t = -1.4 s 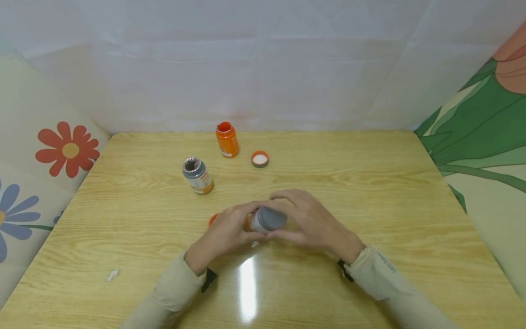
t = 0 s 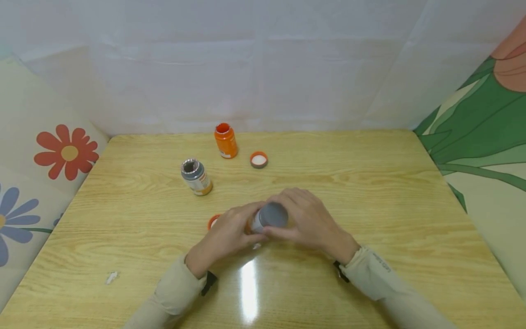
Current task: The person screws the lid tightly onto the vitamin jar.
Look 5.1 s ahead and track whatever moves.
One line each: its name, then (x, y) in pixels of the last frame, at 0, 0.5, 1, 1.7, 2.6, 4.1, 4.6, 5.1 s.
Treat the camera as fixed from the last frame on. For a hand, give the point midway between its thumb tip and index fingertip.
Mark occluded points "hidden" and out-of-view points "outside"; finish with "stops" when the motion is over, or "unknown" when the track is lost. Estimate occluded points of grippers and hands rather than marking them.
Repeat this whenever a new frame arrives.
vitamin jar with white and orange label: (260, 222) (276, 224) (297, 216) (325, 202) (339, 198) (344, 193) stops
grey jar lid: (274, 215) (281, 212) (302, 204) (332, 189) (347, 184) stops
left hand: (271, 223) (274, 222) (269, 219) (260, 214) (253, 212) (217, 200) (207, 195) (195, 193)
right hand: (267, 219) (273, 216) (296, 206) (329, 189) (339, 179) (266, 175) (262, 169) (259, 167)

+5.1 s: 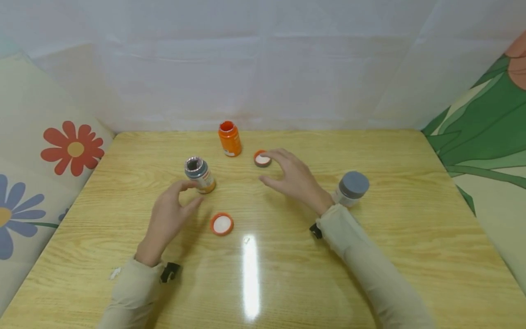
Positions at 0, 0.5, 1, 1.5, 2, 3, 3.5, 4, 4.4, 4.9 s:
vitamin jar with white and orange label: (200, 175) (200, 175) (200, 175) (200, 175) (200, 175) (200, 175) (199, 175) (200, 176) (204, 176) (212, 180)
left hand: (199, 191) (188, 181) (190, 176) (191, 174) (193, 175) (200, 175) (201, 176) (202, 177) (207, 177) (215, 180)

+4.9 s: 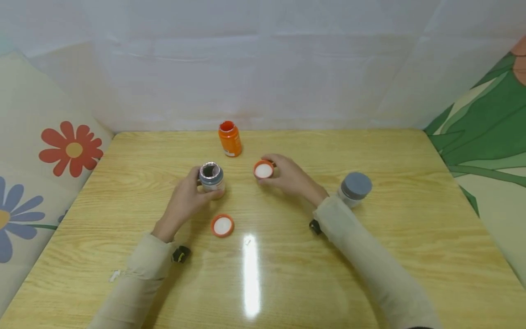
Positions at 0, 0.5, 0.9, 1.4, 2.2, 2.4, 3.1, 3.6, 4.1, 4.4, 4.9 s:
vitamin jar with white and orange label: (212, 181) (224, 184) (230, 188) (238, 194) (250, 204) (254, 208) (260, 217) (263, 222) (265, 227) stops
grey jar lid with orange inner rim: (264, 170) (269, 174) (271, 178) (276, 184) (285, 190) (287, 193) (291, 202) (296, 207) (300, 212) stops
left hand: (215, 181) (228, 187) (233, 191) (241, 198) (254, 210) (258, 214) (264, 221) (267, 227) (270, 232) stops
right hand: (262, 170) (268, 174) (270, 178) (274, 183) (283, 190) (285, 193) (291, 203) (296, 209) (300, 213) stops

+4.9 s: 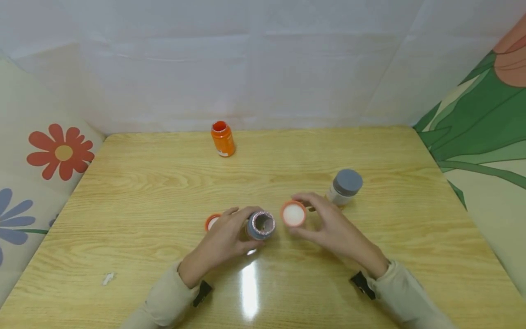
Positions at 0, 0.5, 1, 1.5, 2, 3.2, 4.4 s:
grey jar lid with orange inner rim: (293, 214) (294, 216) (293, 217) (292, 217) (288, 216) (275, 215) (274, 219)
right hand: (294, 216) (293, 220) (292, 221) (291, 220) (289, 221) (274, 220) (272, 223)

